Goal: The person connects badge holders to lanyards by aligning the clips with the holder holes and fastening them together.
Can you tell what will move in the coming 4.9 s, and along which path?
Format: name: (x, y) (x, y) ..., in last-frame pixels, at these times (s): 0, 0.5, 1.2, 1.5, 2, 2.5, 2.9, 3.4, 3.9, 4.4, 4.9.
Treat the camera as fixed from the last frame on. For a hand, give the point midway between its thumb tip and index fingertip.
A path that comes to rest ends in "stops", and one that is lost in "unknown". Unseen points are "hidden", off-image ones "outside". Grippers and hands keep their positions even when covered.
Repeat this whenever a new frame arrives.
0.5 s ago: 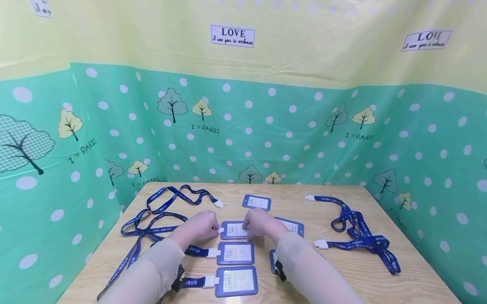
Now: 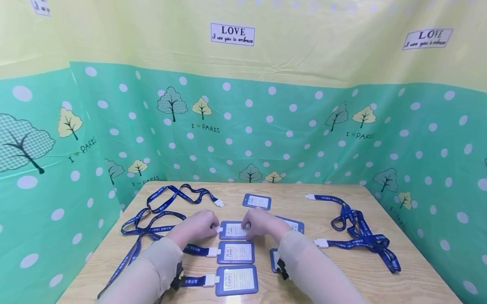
blue lanyard with white clip: (155, 230) (158, 218) stops
left hand: (216, 233) (218, 219) (218, 189) (219, 184) (219, 181) (221, 184) (221, 192) (219, 202) (215, 209) (214, 210) (214, 212)
right hand: (240, 236) (237, 223) (245, 188) (250, 179) (254, 176) (253, 182) (251, 189) (246, 198) (244, 203) stops

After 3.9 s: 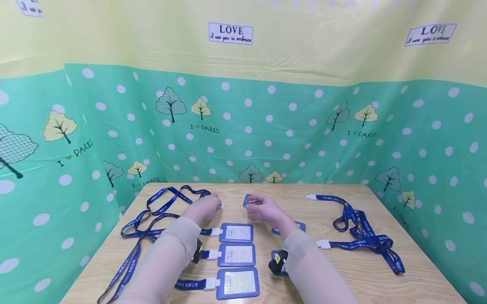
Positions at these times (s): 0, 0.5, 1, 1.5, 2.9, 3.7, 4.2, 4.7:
right hand: (244, 204) (245, 205) (246, 206) (246, 206) (243, 203) (257, 190) (263, 198) (261, 205)

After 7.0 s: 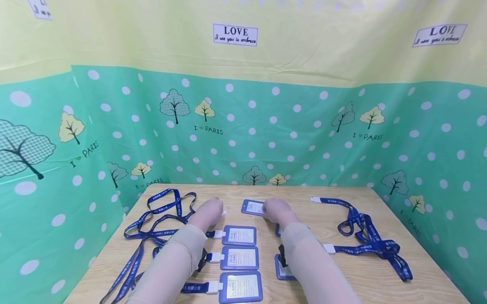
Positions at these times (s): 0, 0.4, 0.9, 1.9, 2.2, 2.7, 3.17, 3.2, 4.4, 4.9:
blue badge holder: (255, 208) (251, 209) (246, 212) (243, 215) stops
right hand: (262, 217) (256, 218) (252, 219) (248, 223) stops

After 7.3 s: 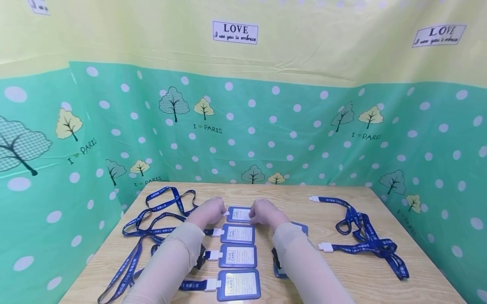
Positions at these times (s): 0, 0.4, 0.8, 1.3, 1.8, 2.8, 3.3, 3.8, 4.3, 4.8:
left hand: (219, 216) (220, 215) (221, 216) (220, 217) (221, 217) (221, 216) (218, 215) (220, 212) (229, 193) (243, 193)
right hand: (247, 223) (247, 222) (247, 223) (247, 223) (247, 223) (247, 222) (242, 222) (244, 216) (252, 202) (263, 195)

